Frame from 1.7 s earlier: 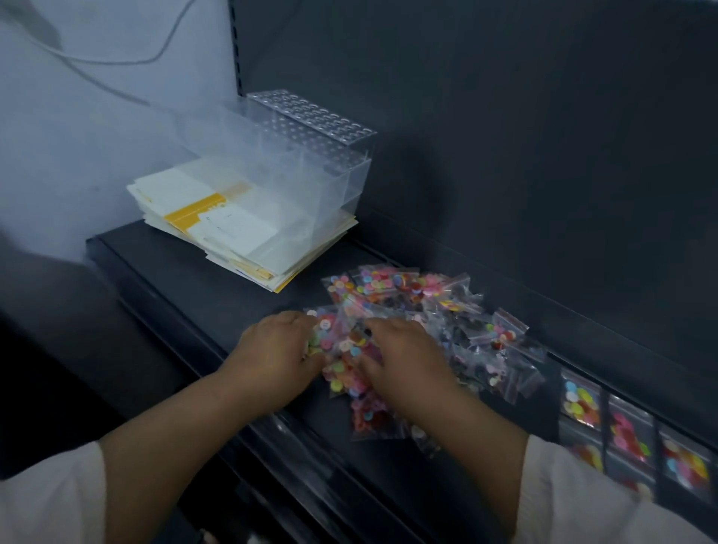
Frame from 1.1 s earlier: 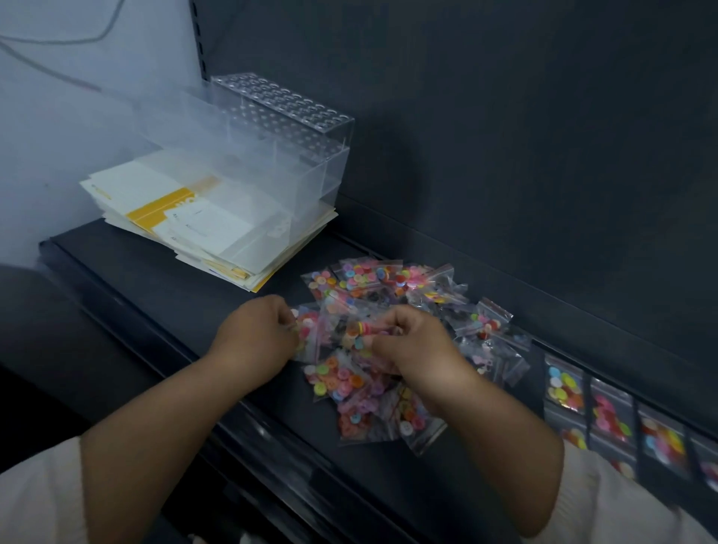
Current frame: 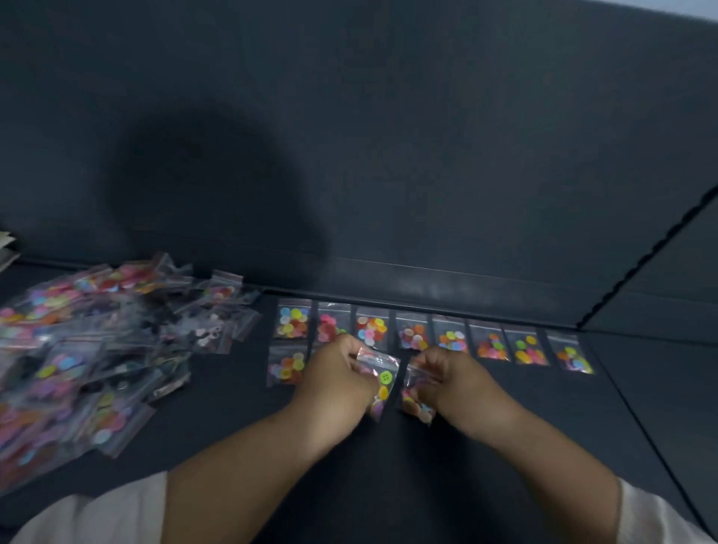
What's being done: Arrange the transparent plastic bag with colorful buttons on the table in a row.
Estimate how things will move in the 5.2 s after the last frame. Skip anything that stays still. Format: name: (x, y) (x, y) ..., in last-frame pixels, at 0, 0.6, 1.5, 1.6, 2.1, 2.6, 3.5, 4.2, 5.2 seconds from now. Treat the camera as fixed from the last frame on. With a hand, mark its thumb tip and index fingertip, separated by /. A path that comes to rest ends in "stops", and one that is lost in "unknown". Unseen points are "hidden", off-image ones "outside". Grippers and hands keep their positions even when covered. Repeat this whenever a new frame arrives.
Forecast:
bag of red, pink and cream buttons: (418, 393) (421, 390) (409, 374) stops
bag of mostly orange and pink buttons: hidden hidden hidden hidden hidden hidden (5, 424) outside (357, 369)
bag of pink, purple and blue buttons: hidden hidden hidden hidden hidden hidden (29, 375) (54, 356) (409, 378)
left hand: (370, 380)/(379, 363) (386, 416)/(397, 367) (405, 423)/(392, 356) (408, 425)/(392, 355) (410, 430)/(393, 356) (364, 410)/(341, 354) outside outside (350, 371)/(354, 343)
right hand: (416, 391)/(406, 378) (425, 416)/(409, 378) (420, 429)/(398, 365) (419, 430)/(398, 366) (417, 428)/(398, 365) (368, 403)/(361, 349) (51, 406)/(68, 378) (58, 364)/(74, 355) (415, 382)/(423, 376)

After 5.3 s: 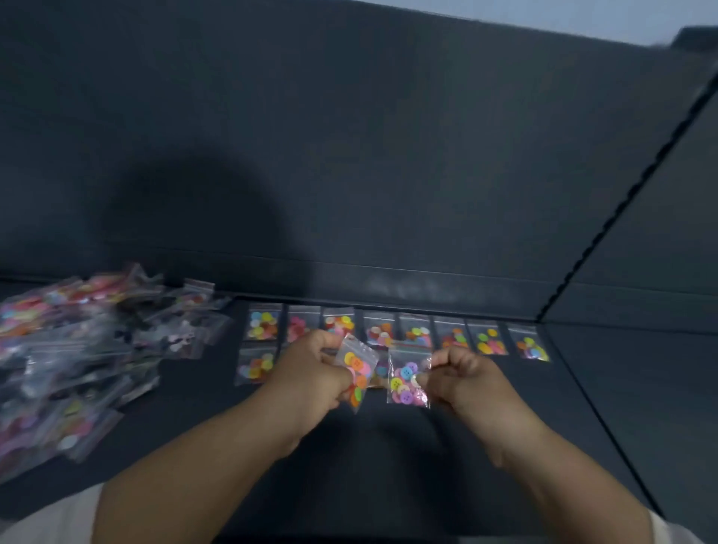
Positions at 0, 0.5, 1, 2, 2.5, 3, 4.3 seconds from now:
bag of mostly orange and pink buttons: (356, 371) (441, 390) (432, 378) (423, 368) stops
bag of pink, purple and blue buttons: (408, 377) (472, 398) (470, 389) (456, 375) stops
bag of blue, red and green buttons: hidden hidden hidden hidden hidden (0, 440) outside
left hand: (352, 371)/(353, 342) (447, 393)/(434, 337) (463, 441)/(452, 378) (465, 432)/(445, 366) (459, 425)/(442, 353) (298, 404)/(283, 367) outside
right hand: (415, 381)/(420, 373) (506, 399)/(502, 367) (489, 437)/(457, 379) (458, 411)/(449, 362) (458, 409)/(436, 355) (310, 388)/(307, 334) (10, 423)/(24, 409)

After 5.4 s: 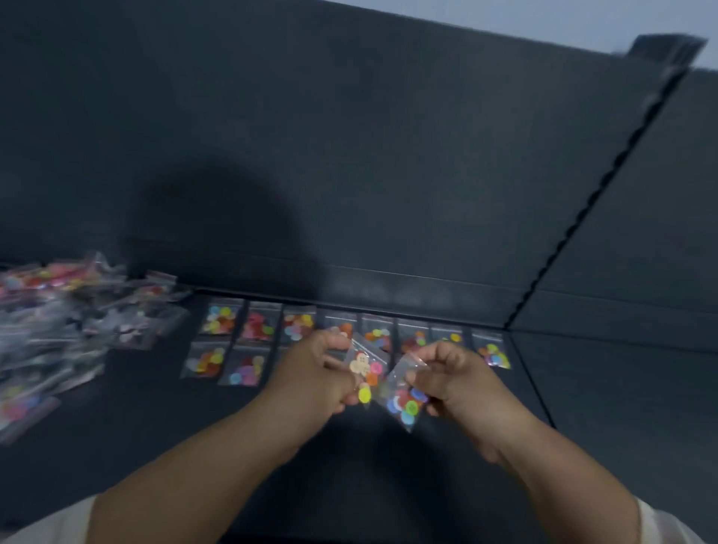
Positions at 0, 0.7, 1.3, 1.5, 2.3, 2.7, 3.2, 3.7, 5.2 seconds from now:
bag of cream, pink and yellow buttons: (365, 369) (478, 412) (470, 389) (468, 387) (457, 380) (454, 386) stops
bag of blue, red and green buttons: (404, 393) (504, 423) (499, 397) (496, 394) stops
bag of mostly red and pink buttons: outside outside outside outside outside outside outside hidden (141, 403)
bag of multicolored buttons: (14, 412) (14, 412) (14, 412) (14, 412) (14, 412) (14, 412) (14, 412) hidden (186, 436)
left hand: (359, 378)/(357, 344) (455, 444)/(477, 415) (499, 455)/(489, 390) (499, 453)/(487, 385) (497, 449)/(484, 381) (475, 424)/(461, 359) (299, 391)/(289, 330) (19, 399)/(30, 339) (134, 389)/(127, 379)
right hand: (403, 377)/(404, 367) (514, 427)/(496, 405) (508, 427)/(481, 396) (507, 428)/(479, 390) (509, 431)/(480, 374) (476, 408)/(457, 358) (313, 394)/(306, 339) (30, 406)/(54, 357) (228, 435)/(214, 445)

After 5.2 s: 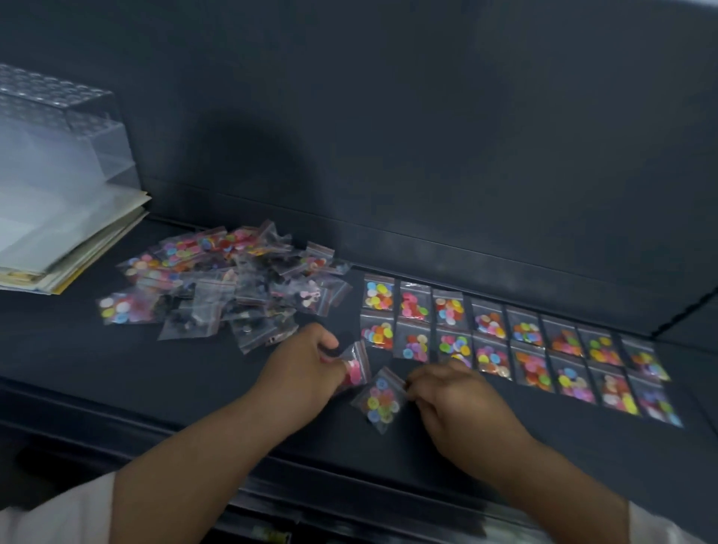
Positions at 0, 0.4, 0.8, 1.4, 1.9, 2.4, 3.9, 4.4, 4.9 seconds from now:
bag of mostly red and pink buttons: (352, 367) (370, 378) (377, 368) (374, 362) (367, 375) stops
bag of multicolored buttons: (381, 400) (414, 392) (423, 386) (413, 377) hidden hidden hidden (412, 387) (412, 387)
bag of blue, pink and yellow buttons: (127, 307) (127, 307) (127, 307) (127, 307) (127, 307) hidden (121, 247) (296, 292) (471, 398)
bag of pink, red and orange buttons: hidden hidden hidden hidden hidden hidden (128, 250) (333, 287) (537, 418)
left hand: (347, 354)/(339, 344) (348, 390)/(361, 363) (406, 441)/(399, 362) (403, 442)/(397, 364) (325, 383)/(319, 331) (153, 329)/(140, 291) (125, 251)/(116, 237) (293, 289)/(288, 292) (469, 389)/(474, 369)
right hand: (424, 406)/(411, 413) (413, 420)/(398, 373) (421, 450)/(401, 377) (405, 440)/(395, 367) (342, 397)/(337, 333) (198, 336)/(199, 294) (140, 234)/(136, 246) (333, 291)/(340, 289) (523, 403)/(530, 401)

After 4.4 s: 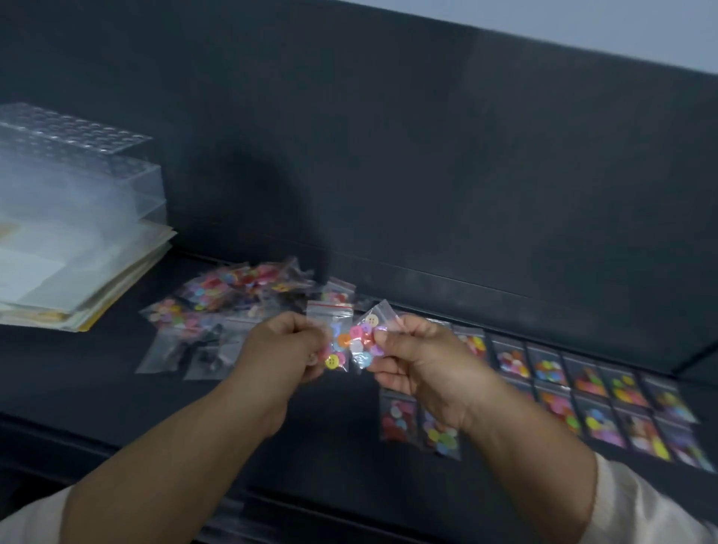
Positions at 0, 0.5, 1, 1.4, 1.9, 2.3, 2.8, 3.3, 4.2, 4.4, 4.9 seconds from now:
bag of blue, pink and yellow buttons: (331, 335) (495, 440) (534, 478) (506, 449) (495, 440) (494, 438) (491, 444) stops
bag of pink, red and orange buttons: (372, 334) (549, 458) (554, 480) (539, 460) (525, 446) stops
bag of pink and pastel buttons: hidden hidden hidden hidden hidden hidden hidden hidden (209, 280) (213, 277) (236, 252)
bag of orange, blue and green buttons: hidden hidden hidden hidden hidden hidden hidden hidden (226, 277) (227, 275) (253, 267)
left hand: (328, 332)/(324, 335) (506, 437)/(509, 416) (553, 480)/(557, 418) outside/(537, 451) outside/(527, 444) outside/(526, 443) (574, 527)/(524, 422) (412, 439)/(357, 357) (217, 281)/(194, 276) (206, 288)/(196, 285) (248, 254)/(231, 250)
right hand: (369, 335)/(376, 334) (560, 452)/(567, 450) (597, 501)/(572, 451) (565, 523)/(541, 454) (548, 504)/(526, 438) (550, 501)/(526, 436) (545, 483)/(521, 420) (420, 422)/(399, 367) (263, 312)/(264, 279) (262, 311)/(265, 277) (262, 280)/(270, 267)

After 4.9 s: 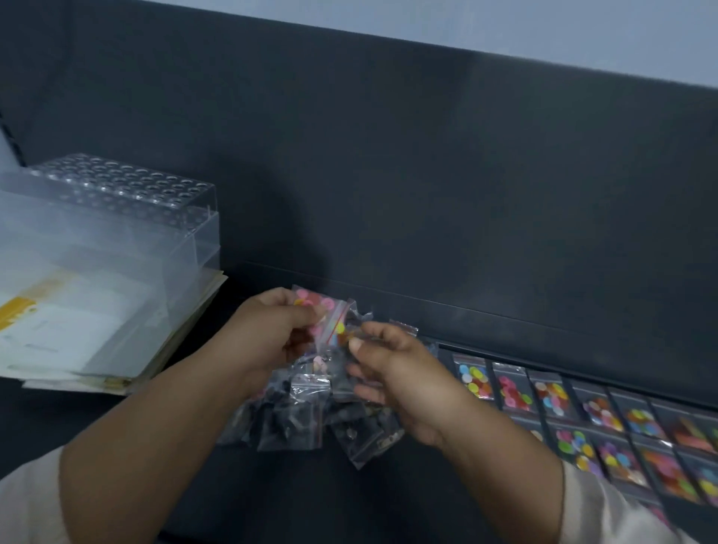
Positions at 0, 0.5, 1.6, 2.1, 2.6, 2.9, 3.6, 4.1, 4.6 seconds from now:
bag of pink and pastel buttons: (315, 310) (508, 386) outside outside outside outside outside outside outside
bag of orange, blue and green buttons: (334, 325) (539, 425) outside outside outside outside outside outside outside
left hand: (326, 310)/(313, 309) (511, 372)/(518, 370) outside outside outside outside outside outside outside
right hand: (346, 341)/(350, 324) (530, 413)/(541, 407) outside outside outside outside outside outside outside

